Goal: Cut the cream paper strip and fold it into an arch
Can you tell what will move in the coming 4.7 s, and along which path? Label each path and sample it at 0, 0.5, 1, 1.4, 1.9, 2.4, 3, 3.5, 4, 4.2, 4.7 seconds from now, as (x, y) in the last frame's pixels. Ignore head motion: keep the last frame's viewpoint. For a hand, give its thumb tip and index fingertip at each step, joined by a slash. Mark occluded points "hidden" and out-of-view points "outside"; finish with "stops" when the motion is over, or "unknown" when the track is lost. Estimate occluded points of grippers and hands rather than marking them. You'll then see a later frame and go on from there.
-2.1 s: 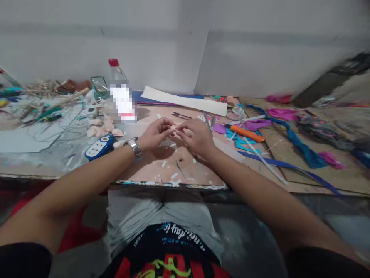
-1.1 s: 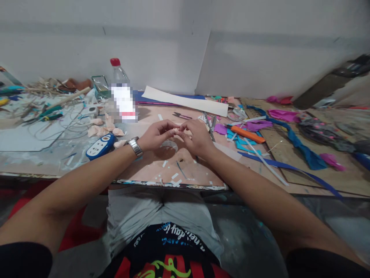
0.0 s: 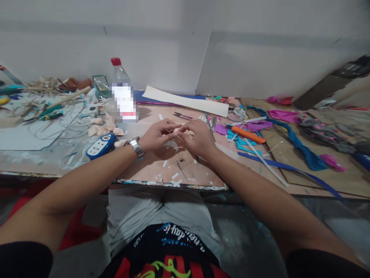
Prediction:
left hand: (179, 134)/(185, 126) (180, 132)/(178, 127) (178, 130)/(178, 126) (180, 134)/(181, 128) (179, 132)/(178, 125) (179, 131)/(178, 127) (179, 131)/(176, 129) (180, 132)/(177, 131) (179, 137)/(179, 130) (180, 134)/(179, 129) (179, 133)/(182, 127)

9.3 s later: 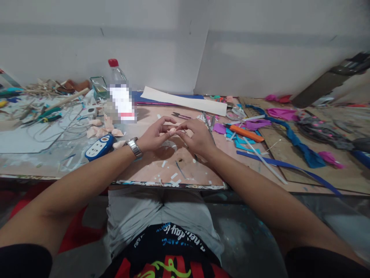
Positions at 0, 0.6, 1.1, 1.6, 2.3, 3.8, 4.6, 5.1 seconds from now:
left hand: (177, 132)/(176, 124) (179, 136)/(179, 123) (178, 131)/(175, 131) (174, 132)/(174, 132) (176, 132)/(177, 133) (178, 133)/(182, 133) (174, 126)/(176, 131) (174, 125)/(175, 130)

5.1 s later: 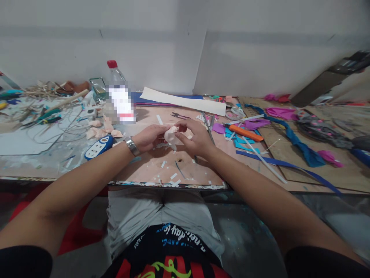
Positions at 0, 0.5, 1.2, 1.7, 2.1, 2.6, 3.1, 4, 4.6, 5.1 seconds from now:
left hand: (173, 125)/(174, 130) (172, 122)/(169, 132) (177, 133)/(176, 132) (177, 132)/(175, 134) (176, 130)/(175, 134) (177, 132)/(177, 133) (178, 133)/(179, 135) (174, 131)/(179, 131) stops

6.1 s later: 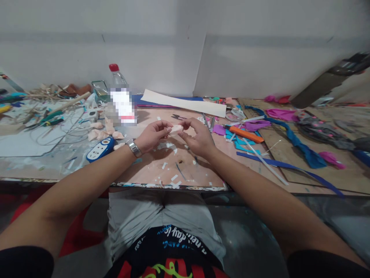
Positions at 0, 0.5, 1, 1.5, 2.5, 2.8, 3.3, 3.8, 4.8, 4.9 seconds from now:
left hand: (174, 128)/(172, 128) (179, 137)/(177, 133) (175, 130)/(173, 131) (177, 132)/(177, 135) (175, 130)/(174, 134) (175, 132)/(177, 134) (173, 128)/(176, 133) (174, 128)/(168, 135) (177, 134)/(178, 136) (176, 132)/(177, 135)
right hand: (177, 132)/(179, 127) (173, 138)/(174, 134) (174, 134)/(180, 135) (174, 135)/(175, 128) (175, 134)/(175, 127) (174, 135)/(174, 127) (176, 134)/(173, 129) (181, 127)/(181, 122) (173, 140)/(174, 131) (174, 137)/(174, 130)

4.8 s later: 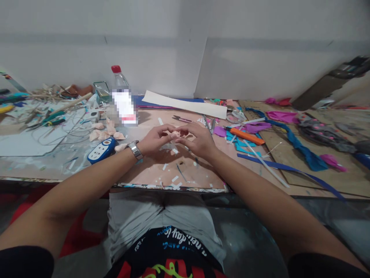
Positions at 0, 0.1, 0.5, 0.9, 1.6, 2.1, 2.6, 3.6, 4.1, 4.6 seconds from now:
small pale peach crepe paper piece: (176, 136) (175, 135) (175, 134) (175, 136) (173, 136) (175, 141) (179, 129) (175, 136) stops
left hand: (178, 135)/(179, 138) (177, 134)/(178, 136) (176, 133)/(177, 135) (178, 139)/(183, 136) (176, 134)/(179, 138) (176, 135)/(185, 134) (176, 128)/(169, 138) (178, 137)/(176, 128) (175, 130)/(172, 127) (175, 132)/(175, 131)
right hand: (174, 141)/(174, 132) (175, 139)/(175, 132) (176, 136)/(174, 131) (175, 138)/(175, 133) (175, 136)/(176, 132) (176, 138)/(173, 135) (183, 126)/(186, 125) (174, 138)/(176, 135) (175, 135)/(178, 132) (177, 135)/(180, 137)

